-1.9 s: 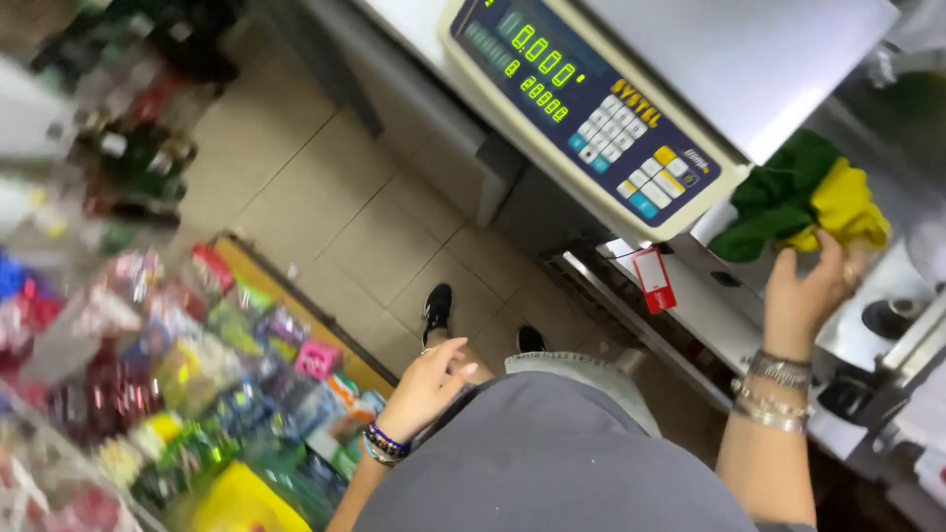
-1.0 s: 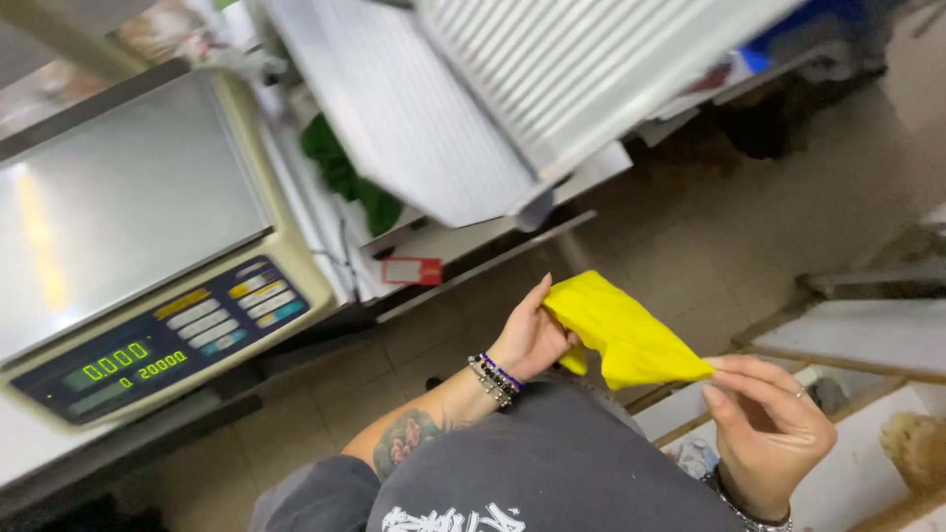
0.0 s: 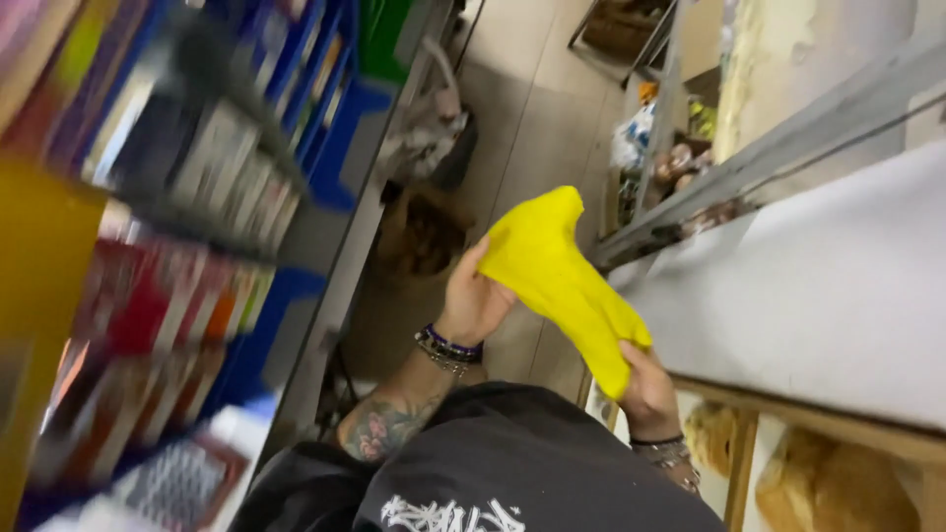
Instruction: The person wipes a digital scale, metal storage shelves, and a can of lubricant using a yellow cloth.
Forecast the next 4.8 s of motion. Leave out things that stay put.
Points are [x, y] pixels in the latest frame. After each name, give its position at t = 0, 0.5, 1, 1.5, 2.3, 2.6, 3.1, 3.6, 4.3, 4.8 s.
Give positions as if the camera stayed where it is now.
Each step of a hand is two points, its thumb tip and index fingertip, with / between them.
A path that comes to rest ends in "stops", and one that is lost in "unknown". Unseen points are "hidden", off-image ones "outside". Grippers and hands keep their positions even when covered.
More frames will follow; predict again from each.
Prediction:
yellow cloth: [562, 281] [672, 94] [725, 22] [846, 142] outside outside outside [930, 43] outside [875, 107]
left hand: [489, 238]/[518, 226] [692, 93]/[672, 121] [706, 52]/[712, 45] outside outside outside outside outside/[598, 3] outside outside
right hand: [619, 335]/[610, 311] [703, 114]/[686, 101] [729, 77]/[720, 83] [862, 141]/[876, 176] outside outside outside [920, 53]/outside outside [909, 107]/[925, 116]

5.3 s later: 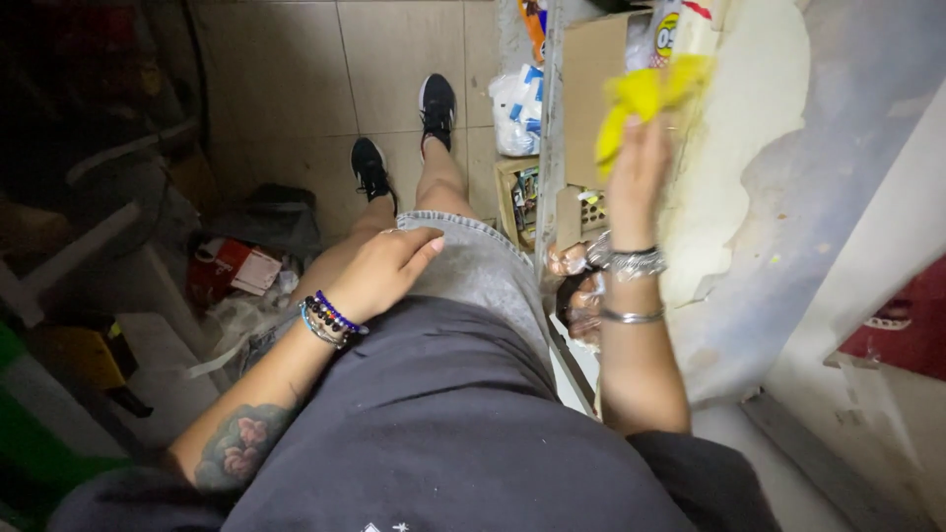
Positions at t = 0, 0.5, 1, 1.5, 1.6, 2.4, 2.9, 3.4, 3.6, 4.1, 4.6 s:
yellow cloth: [647, 100] [761, 364] [705, 125] [681, 392] [687, 391] [657, 378] [704, 302] [541, 186] [617, 248] [596, 237] [629, 228]
left hand: [441, 242]/[441, 247] [428, 248]/[429, 250] [433, 238]/[419, 257] [445, 228]/[445, 233] [447, 230]/[445, 234] [469, 224]/[459, 234] [465, 230]/[458, 233] [493, 198]/[500, 193] [566, 261]/[568, 212] [555, 203]/[558, 199] [523, 180]/[553, 211]
right hand: [647, 121]/[673, 102] [779, 363]/[767, 362] [671, 156]/[712, 142] [691, 390]/[707, 395] [688, 374]/[696, 385] [651, 383]/[676, 395] [673, 281]/[679, 284] [583, 215]/[600, 156] [646, 239]/[643, 172] [696, 259]/[658, 181] [616, 299]/[694, 223]

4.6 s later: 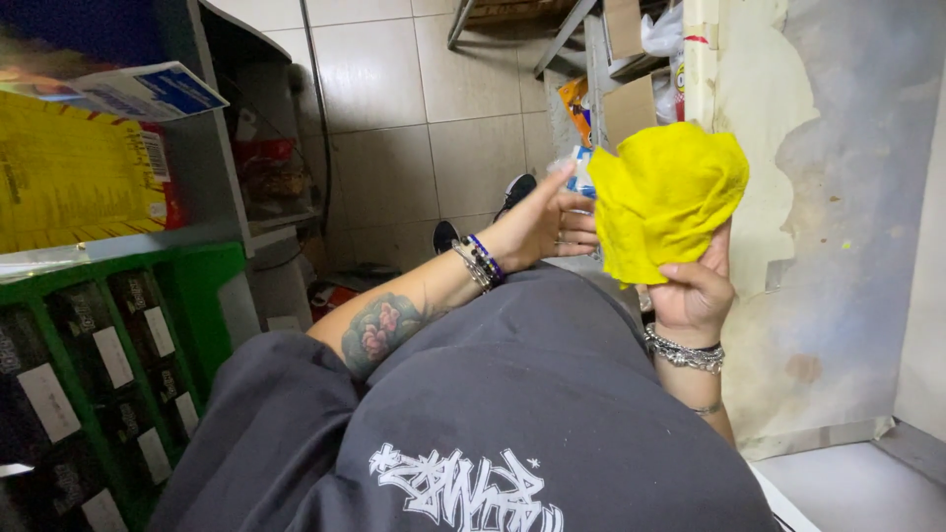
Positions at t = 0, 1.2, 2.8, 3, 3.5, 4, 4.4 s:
yellow cloth: [665, 199] [591, 195] [791, 307] [778, 378] [737, 367] [764, 377] [660, 306]
left hand: [572, 167]/[601, 206] [579, 209]/[590, 178] [517, 224]/[524, 253] [520, 233]/[529, 257] [524, 227]/[532, 252] [526, 229]/[528, 250] [537, 240]/[533, 257]
right hand: [667, 264]/[719, 184] [620, 225]/[608, 196] [772, 323]/[808, 317] [756, 377]/[778, 377] [704, 386]/[731, 370] [754, 384]/[785, 378] [685, 329]/[690, 303]

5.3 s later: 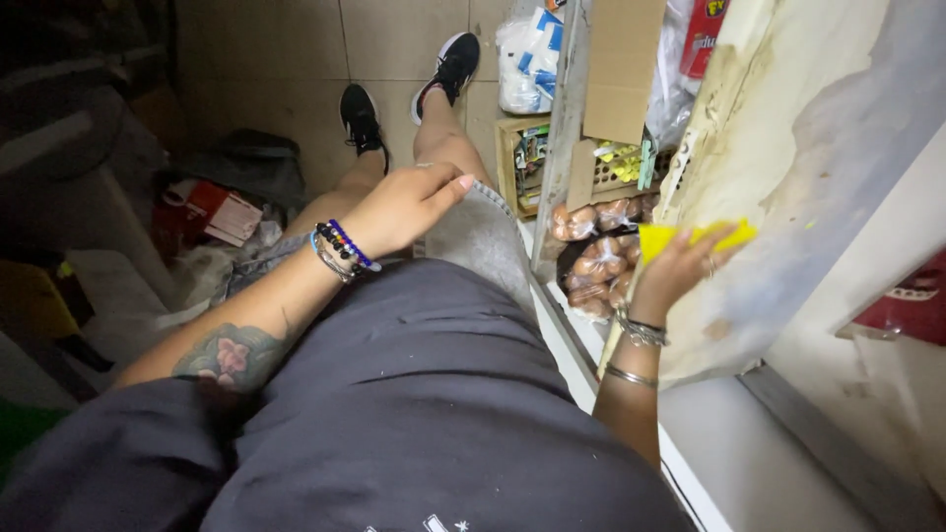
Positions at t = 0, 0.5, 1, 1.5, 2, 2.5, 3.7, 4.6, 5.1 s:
yellow cloth: [695, 236] [762, 167] [861, 205] outside outside [806, 50] [774, 89] [777, 80] [782, 77]
left hand: [467, 176]/[465, 188] [471, 162]/[466, 174] [435, 142]/[445, 164] [431, 138]/[450, 171] [421, 138]/[437, 160] [563, 44]/[547, 41] outside outside outside
right hand: [684, 225]/[735, 220] [760, 191]/[810, 173] [867, 194]/[866, 193] outside outside [774, 89]/[822, 50] [713, 119]/[773, 83] [713, 113]/[778, 76] [715, 113]/[778, 76]

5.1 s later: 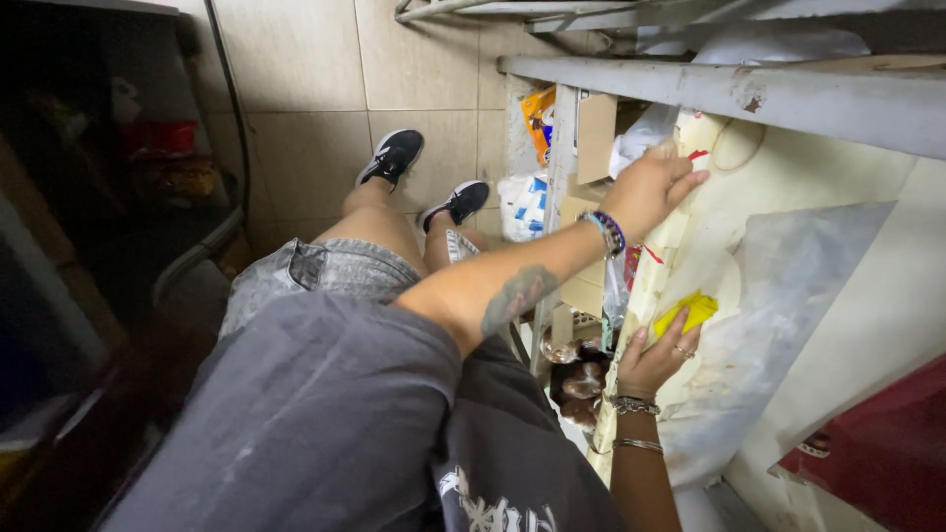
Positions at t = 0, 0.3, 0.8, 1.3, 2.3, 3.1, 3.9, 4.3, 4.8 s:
yellow cloth: [686, 312] [684, 309] [685, 310] [686, 311] [691, 311] [691, 314] [694, 315] [703, 304] [658, 333]
torn red, yellow and white sticker: [695, 154] [693, 138] [695, 144] [689, 121] [649, 136] [669, 146] [516, 200] [497, 230] [468, 275]
left hand: [702, 169]/[687, 178] [704, 121]/[684, 116] [704, 117]/[676, 136] [713, 148]/[720, 145] [627, 147]/[624, 137] [686, 125]/[677, 136] [518, 198]/[524, 199] [505, 197]/[488, 207] [469, 261]/[460, 254]
right hand: [642, 332]/[685, 308] [644, 326]/[686, 306] [645, 326]/[687, 306] [645, 328]/[687, 308] [647, 328]/[690, 305] [645, 335]/[693, 309] [649, 331]/[694, 307] [669, 323]/[700, 303] [643, 357]/[654, 335]

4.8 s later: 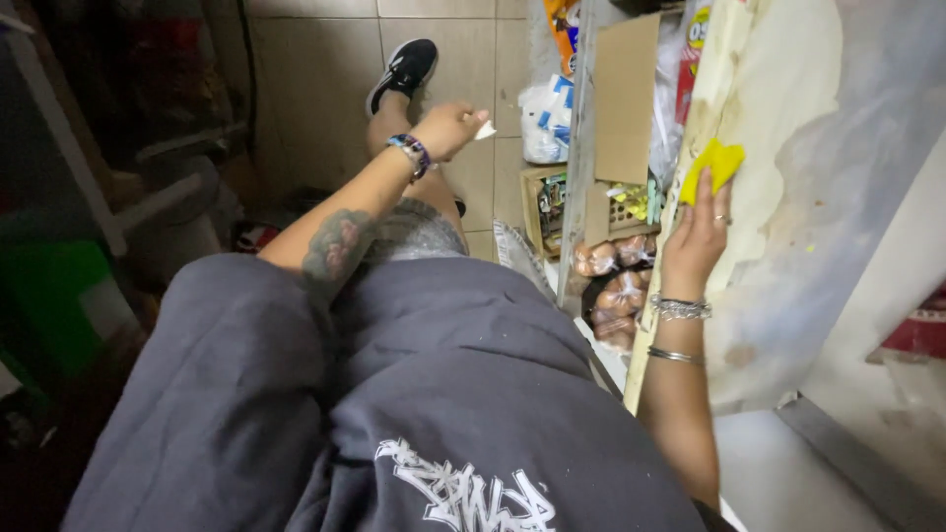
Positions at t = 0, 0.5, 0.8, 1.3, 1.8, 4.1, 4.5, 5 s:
yellow cloth: [712, 168] [693, 327] [708, 347] [710, 343] [705, 351] [711, 346] [708, 363] [708, 363]
white tape strip with black writing: hidden [668, 203] [668, 203] [670, 198] [673, 191] [607, 82] [590, 300] [571, 349]
left hand: [486, 116]/[476, 120] [486, 154]/[497, 153] [602, 228]/[593, 228] [670, 237]/[660, 233] [674, 221]/[665, 223] [609, 14]/[619, 20] [612, 264]/[634, 267] [602, 330]/[610, 338]
right hand: [694, 207]/[708, 169] [675, 351]/[687, 329] [678, 345]/[711, 341] [677, 348]/[710, 341] [675, 349]/[708, 347] [678, 347]/[710, 343] [636, 347]/[676, 328] [592, 336]/[607, 342]

